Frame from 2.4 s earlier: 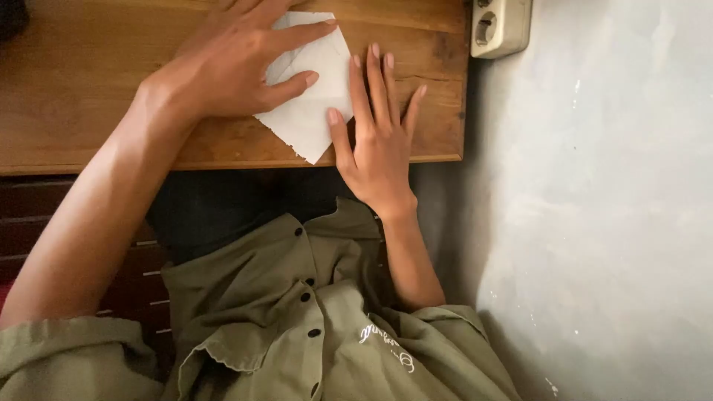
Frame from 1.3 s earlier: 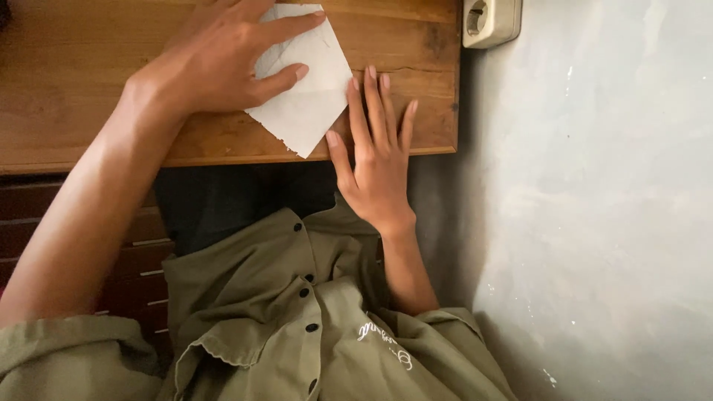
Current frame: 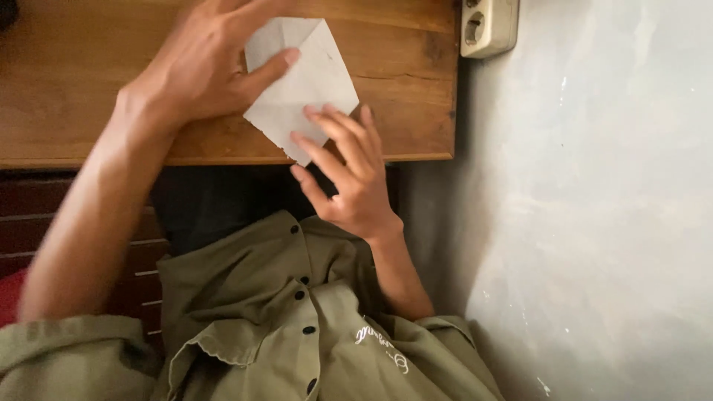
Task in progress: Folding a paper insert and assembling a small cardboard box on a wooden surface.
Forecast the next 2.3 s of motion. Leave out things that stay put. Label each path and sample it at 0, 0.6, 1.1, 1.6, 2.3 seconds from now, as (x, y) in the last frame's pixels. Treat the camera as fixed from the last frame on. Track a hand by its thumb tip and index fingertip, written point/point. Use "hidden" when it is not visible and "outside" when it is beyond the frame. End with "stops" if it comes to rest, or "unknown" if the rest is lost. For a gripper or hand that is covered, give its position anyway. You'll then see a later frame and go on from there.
white paper tissue sheet: (299, 87) (287, 67) (302, 55) (301, 62) (349, 82)
left hand: (293, 52)/(297, 7) (229, 49)/(233, 37) (203, 33)/(173, 36) (208, 36)/(169, 40) (380, 115)/(382, 121)
right hand: (295, 164)/(294, 138) (338, 110)/(333, 105) (420, 75)/(428, 52) (405, 92)/(386, 65) (408, 90)/(387, 63)

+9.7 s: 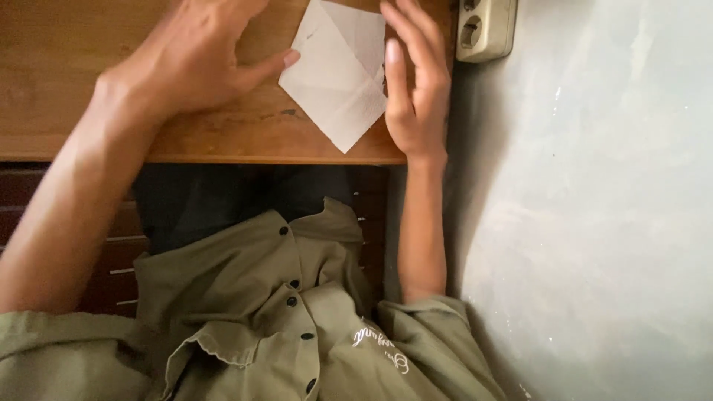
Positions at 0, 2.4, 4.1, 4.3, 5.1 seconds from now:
white paper tissue sheet: (336, 72) (266, 61) (285, 101) (263, 104) (262, 84)
right hand: (393, 47)/(382, 10) (684, 270)/(692, 292) (473, 269)/(476, 277) (400, 142)/(415, 82) (247, 22)/(249, 25)

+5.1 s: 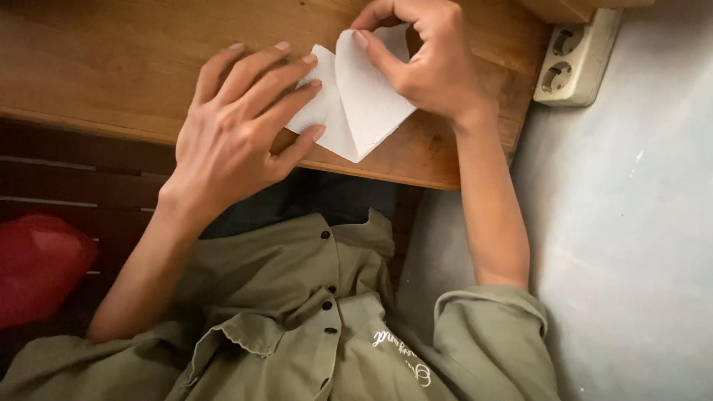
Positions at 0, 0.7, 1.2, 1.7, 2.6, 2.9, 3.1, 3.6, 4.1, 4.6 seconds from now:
white paper tissue sheet: (356, 95) (347, 92) (344, 91) (347, 89) (353, 80) stops
left hand: (324, 120)/(313, 88) (332, 134)/(311, 98) (324, 122)/(309, 96) (330, 124)/(322, 93) (383, 127)/(320, 91) (379, 135)/(322, 95) (366, 133)/(323, 94) (380, 140)/(322, 94) stops
right hand: (358, 32)/(357, 34) (317, 24)/(317, 22) (313, 29)/(309, 25) (314, 27)/(311, 20) (379, 135)/(374, 90) (384, 161)/(370, 122) (384, 178)/(363, 133) (394, 124)/(391, 72) (363, 118)/(426, 33) (388, 87)/(431, 25)

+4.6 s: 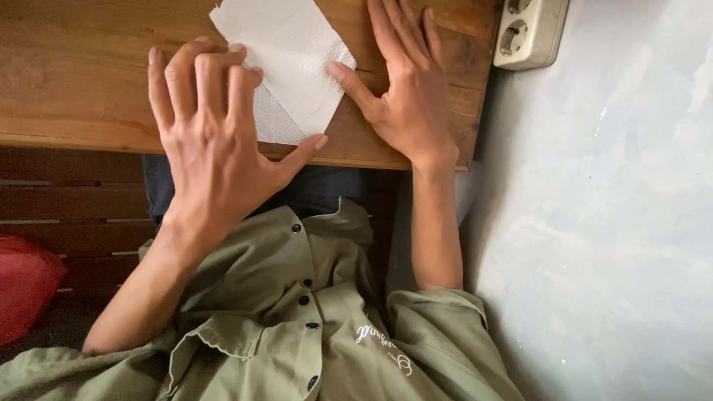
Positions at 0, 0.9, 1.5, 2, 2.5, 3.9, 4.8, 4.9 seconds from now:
white paper tissue sheet: (287, 62) (282, 63) (278, 57) (263, 58) (253, 56) (320, 104) (361, 79) (364, 81)
left hand: (330, 127)/(253, 79) (333, 183)/(338, 113) (316, 197)/(326, 120) (263, 166)/(236, 109) (258, 158)/(241, 112) (272, 76)/(261, 82) unknown
right hand: (331, 66)/outside (327, 75)/outside (353, 51)/outside (271, 66)/(278, 36) (231, 28)/(239, 30) (416, 122)/(404, 103) stops

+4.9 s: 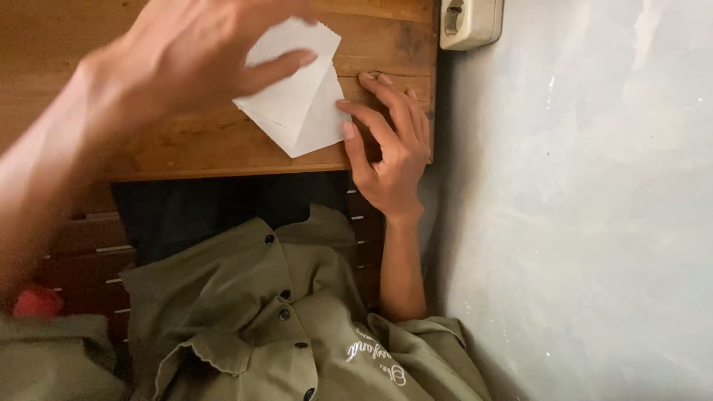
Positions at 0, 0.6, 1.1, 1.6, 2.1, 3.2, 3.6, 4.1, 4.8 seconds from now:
white paper tissue sheet: (292, 85) (281, 77) (276, 78) (271, 78) (268, 80) (271, 78) (268, 82) (275, 87) (280, 85)
left hand: (304, 59)/(296, 23) (282, 180)/(246, 89) (279, 200)/(274, 117) (267, 216)/(269, 120) (261, 220)/(276, 130) (270, 229)/(254, 128) (273, 213)/(239, 105) (277, 182)/(245, 112) (260, 141)/(249, 115)
right hand: (349, 121)/(340, 106) (328, 104)/(314, 77) (299, 101)/(284, 83) (281, 110)/(281, 85) (277, 112)/(279, 83) (242, 115)/(280, 83) (241, 118)/(281, 86) (273, 152)/(284, 84) (274, 152)/(290, 103)

